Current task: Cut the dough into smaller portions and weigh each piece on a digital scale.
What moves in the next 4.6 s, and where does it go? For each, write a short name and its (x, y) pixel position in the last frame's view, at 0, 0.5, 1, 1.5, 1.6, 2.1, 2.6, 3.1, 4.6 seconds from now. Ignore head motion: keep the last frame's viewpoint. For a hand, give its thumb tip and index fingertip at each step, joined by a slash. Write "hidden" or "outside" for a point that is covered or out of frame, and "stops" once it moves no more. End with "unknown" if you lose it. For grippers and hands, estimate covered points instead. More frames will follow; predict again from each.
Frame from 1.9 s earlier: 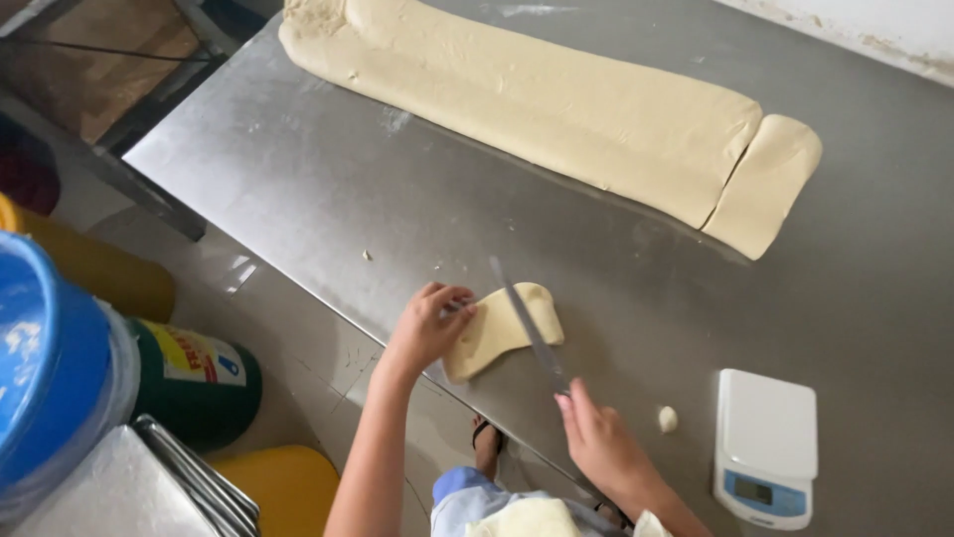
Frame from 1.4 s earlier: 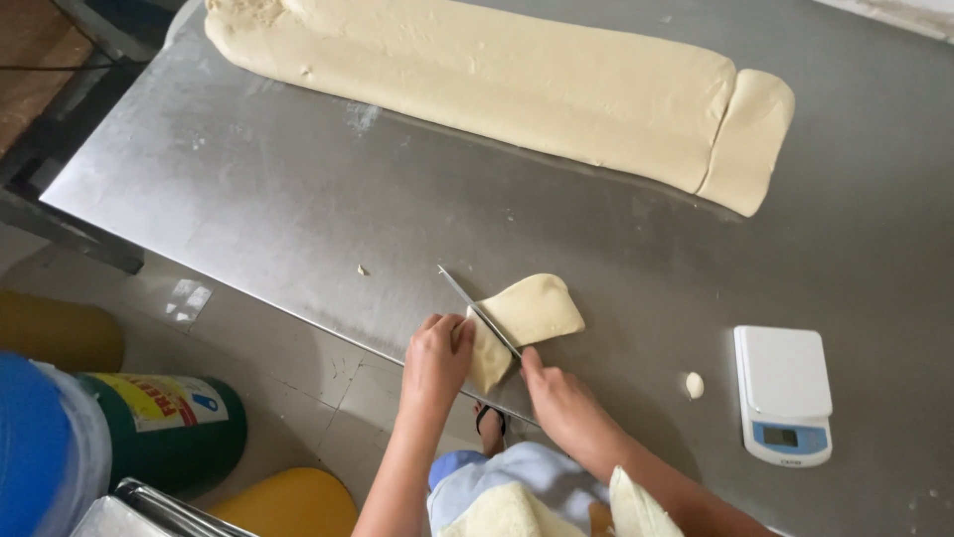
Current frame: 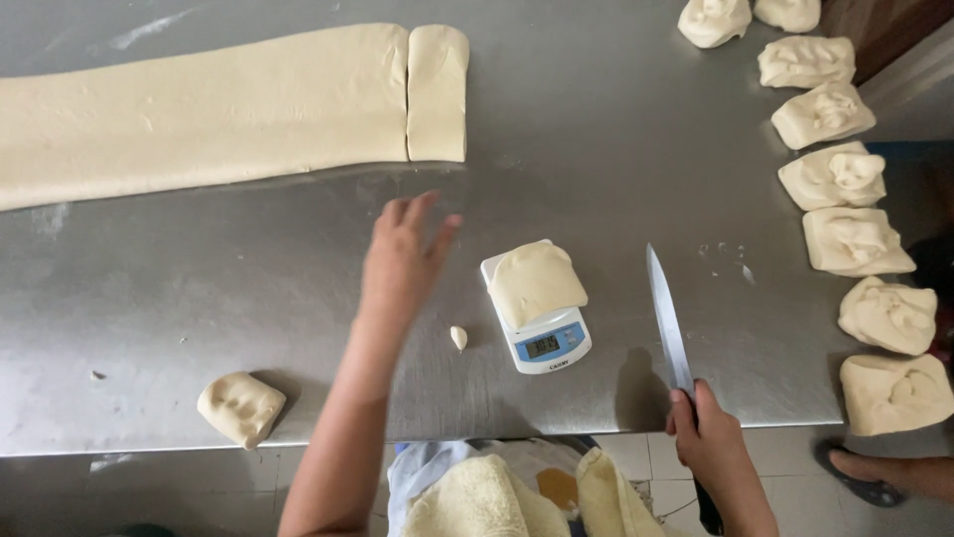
kitchen knife with black handle: (678, 365) (649, 331) (641, 331) (506, 326) (490, 326) (401, 308) (375, 303) (528, 416) (502, 380)
small dough chunk: (241, 407) (241, 407) (241, 407) (303, 367) (353, 310) (382, 302) (382, 303) (368, 314) (385, 318)
tiny dough ball: (458, 337) (483, 303) (526, 281) (565, 262) (565, 262) (565, 262) (565, 262) (565, 262) hidden
left hand: (455, 222)/(434, 196) (508, 312)/(488, 293) (472, 252)/(452, 230) (290, 340)/(276, 353) (322, 309)/(325, 329) (366, 301)/(355, 297) (348, 298)/(348, 297) (385, 319)/(376, 272) (370, 313)/(366, 307)
right hand: (675, 396)/(679, 420) (644, 366)/(637, 380) (640, 370)/(633, 364) (518, 370)/(517, 386) (501, 372)/(497, 373) (444, 353)/(453, 348) (434, 345)/(425, 333) (551, 472)/(563, 474) (532, 427)/(558, 439)

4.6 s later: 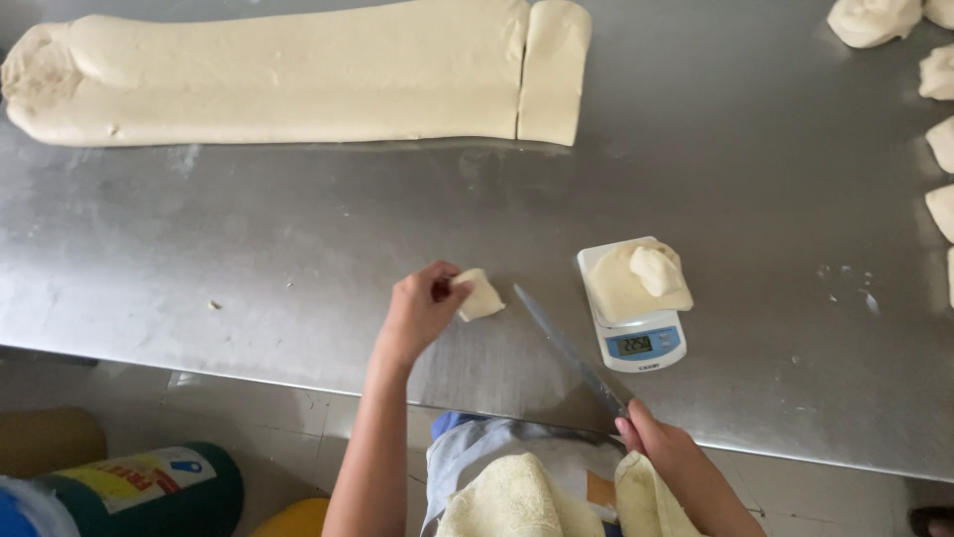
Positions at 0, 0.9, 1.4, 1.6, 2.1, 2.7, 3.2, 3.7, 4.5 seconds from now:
kitchen knife with black handle: (589, 373) (488, 307) (583, 415) (586, 412) (592, 417) (598, 419) (657, 417) (606, 413) (604, 417)
small dough chunk: (477, 294) (496, 301) (511, 311) stops
small dough scrap: hidden hidden (494, 283) (619, 274) (629, 281) (615, 269) (557, 355) (553, 358) (566, 351)
left hand: (466, 288)/(461, 281) (470, 316)/(472, 313) (483, 276)/(471, 272) (613, 273)/(610, 271) (573, 249)/(586, 230) (616, 287)/(607, 263) (563, 358)/(564, 352) (553, 361)/(547, 365) (570, 246)/(580, 230)
right hand: (616, 425)/(642, 441) (523, 360)/(526, 366) (618, 425)/(612, 448) (625, 423)/(615, 468) (623, 476)/(630, 469) (621, 478)/(637, 474) (678, 475)/(679, 490) (622, 485)/(639, 481) (620, 483)/(631, 472)

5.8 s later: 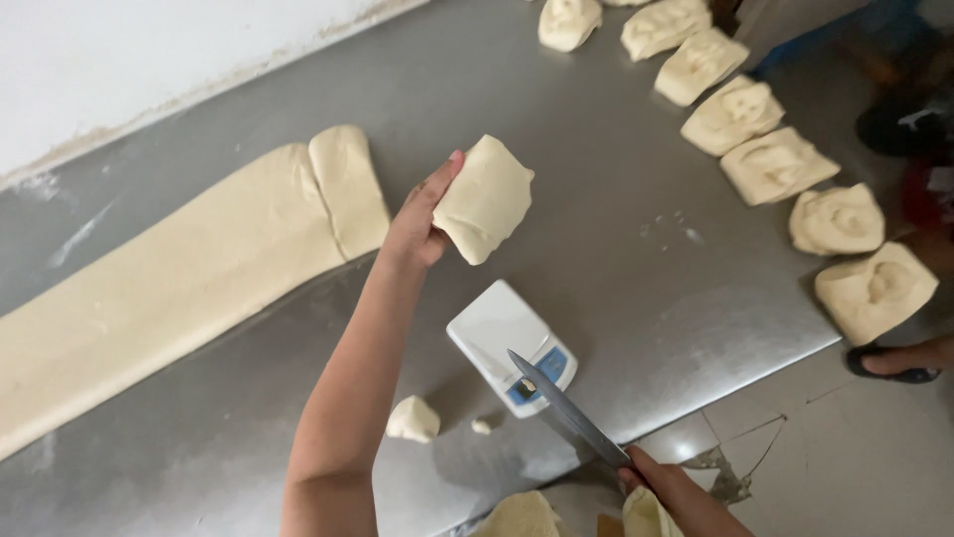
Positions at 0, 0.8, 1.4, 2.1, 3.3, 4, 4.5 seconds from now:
kitchen knife with black handle: (584, 425) (707, 284) (609, 268) (508, 290) (426, 320) (426, 347) (294, 395)
flat dough portion: (484, 198) (592, 62) (581, 82) stops
thick dough strip: (350, 189) (350, 189) (350, 189) (350, 189) (311, 186) (269, 421) (289, 408)
left hand: (460, 154)/(479, 165) (616, 97)/(621, 58) (471, 229)/(471, 226) (398, 417)/(410, 424) (306, 114)/(305, 150) outside (277, 390)/(278, 398)
right hand: (617, 476)/(628, 484) (727, 320)/(708, 335) (627, 299)/(617, 316) (515, 327)/(512, 342) (436, 352)/(434, 377) (453, 381)/(461, 387) (341, 407)/(347, 402)

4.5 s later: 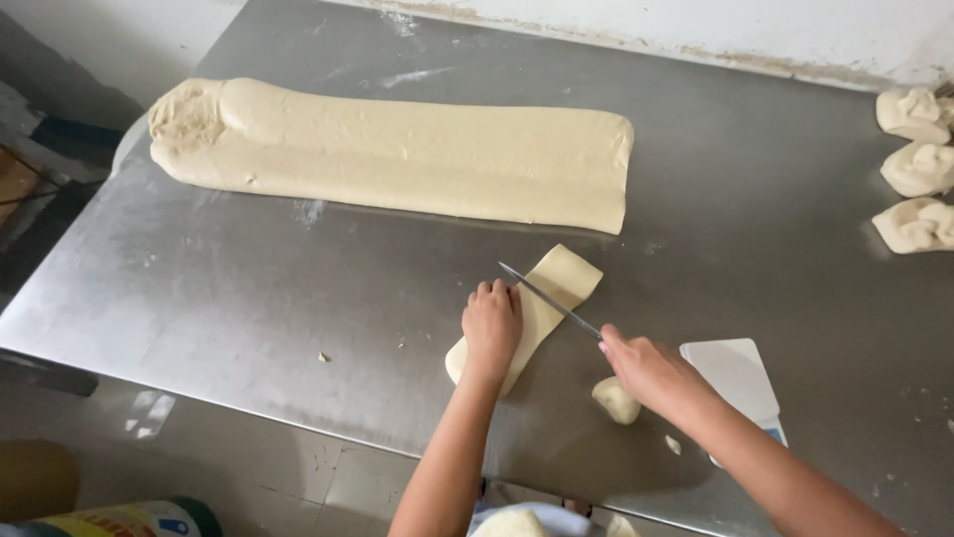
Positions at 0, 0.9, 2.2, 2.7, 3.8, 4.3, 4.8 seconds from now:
kitchen knife with black handle: (566, 312) (726, 397) (898, 484) outside (882, 517) outside (886, 507)
small dough chunk: (616, 398) (616, 398) (632, 406) (726, 353) (743, 371) stops
thick dough strip: (526, 316) (515, 347) stops
square dough piece: hidden (566, 278) (737, 380) stops
small dough scrap: (672, 443) (672, 443) (672, 443) (672, 443) (672, 444) (714, 389) hidden
left hand: (514, 294)/(504, 300) (560, 248)/(536, 260) (639, 414)/(651, 404) (755, 346)/(756, 343) (667, 447)/(682, 448) (745, 387)/(743, 383) (502, 309)/(507, 305)
right hand: (610, 350)/(605, 349) (770, 439)/(790, 449) (874, 504)/(865, 496) outside outside/(845, 528) outside (859, 536)/(845, 524)

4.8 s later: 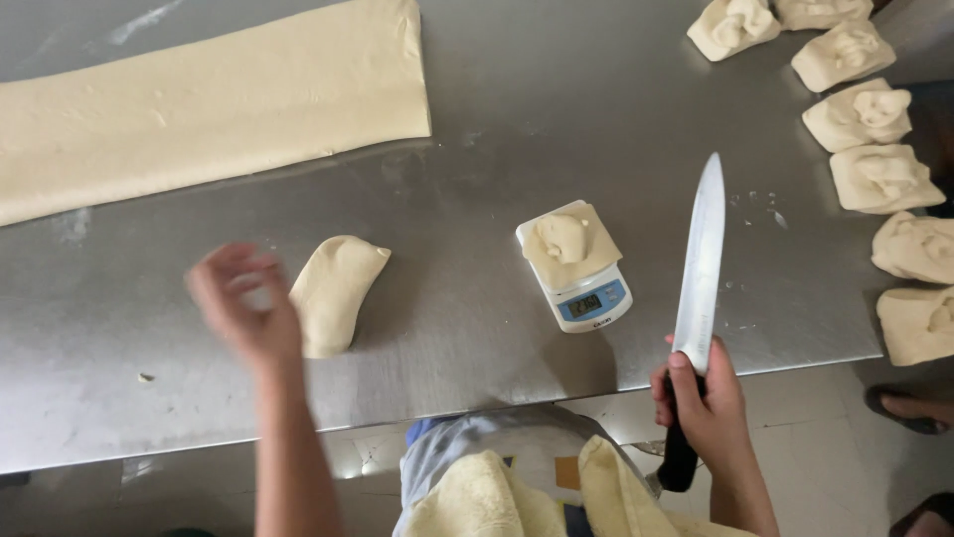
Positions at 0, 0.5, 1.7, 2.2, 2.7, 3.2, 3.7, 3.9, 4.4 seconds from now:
kitchen knife with black handle: (693, 321) (461, 302) (768, 371) (630, 340) (494, 309) (359, 278) (323, 261) (359, 276) (607, 291)
thick dough strip: (335, 294) (334, 289) (344, 273) (344, 273) (344, 273) (334, 284) (344, 283) (341, 297) (457, 271)
square dough piece: (569, 248) (569, 248) (596, 168) (773, 72) (754, 89) stops
left hand: (253, 265)/(249, 260) (311, 261)/(308, 244) (626, 125)/(611, 149) (808, 80)/(804, 63) (686, 126)/(683, 89) (274, 283)/(277, 281) (314, 265)/(304, 269) (308, 266)/(300, 267) (465, 242)/(454, 242)
right hand: (672, 356)/(667, 348) (483, 352)/(483, 338) (755, 394)/(739, 388) unknown

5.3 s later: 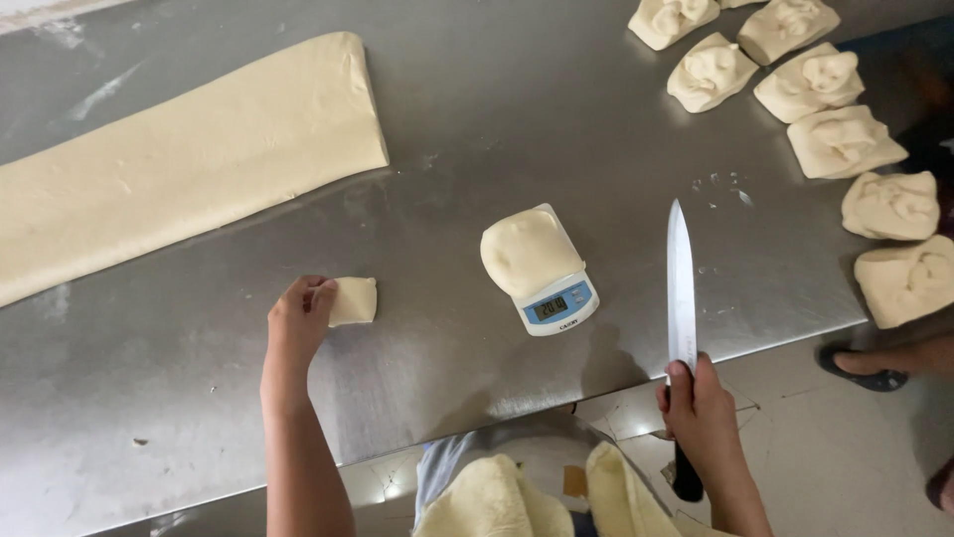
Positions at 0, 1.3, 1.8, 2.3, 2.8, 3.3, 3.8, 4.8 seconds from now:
kitchen knife with black handle: (681, 346) (536, 397) (567, 393) (541, 384) (417, 313) (521, 371) (595, 396) (573, 407)
small dough chunk: (349, 300) (441, 310) (441, 310) (436, 308) (449, 302) (502, 309) (502, 309) hidden
curled dough scrap: hidden (375, 313) (523, 244) (523, 244) (523, 244) (523, 244) hidden hidden
thin dough sliver: hidden hidden hidden hidden hidden (413, 332) (514, 244) hidden
left hand: (328, 285)/(329, 284) (371, 309)/(363, 298) (447, 233)/(438, 207) (428, 330)/(417, 319) (415, 330)/(411, 328) (381, 333)/(384, 330) (512, 243)/(513, 242) (555, 246)/(558, 221)
right hand: (672, 364)/(672, 383) (559, 465)/(581, 451) (604, 430)/(615, 450) (581, 434)/(586, 422) (457, 357)/(464, 351) (574, 421)/(560, 398) (619, 446)/(639, 442) (611, 469)/(620, 446)

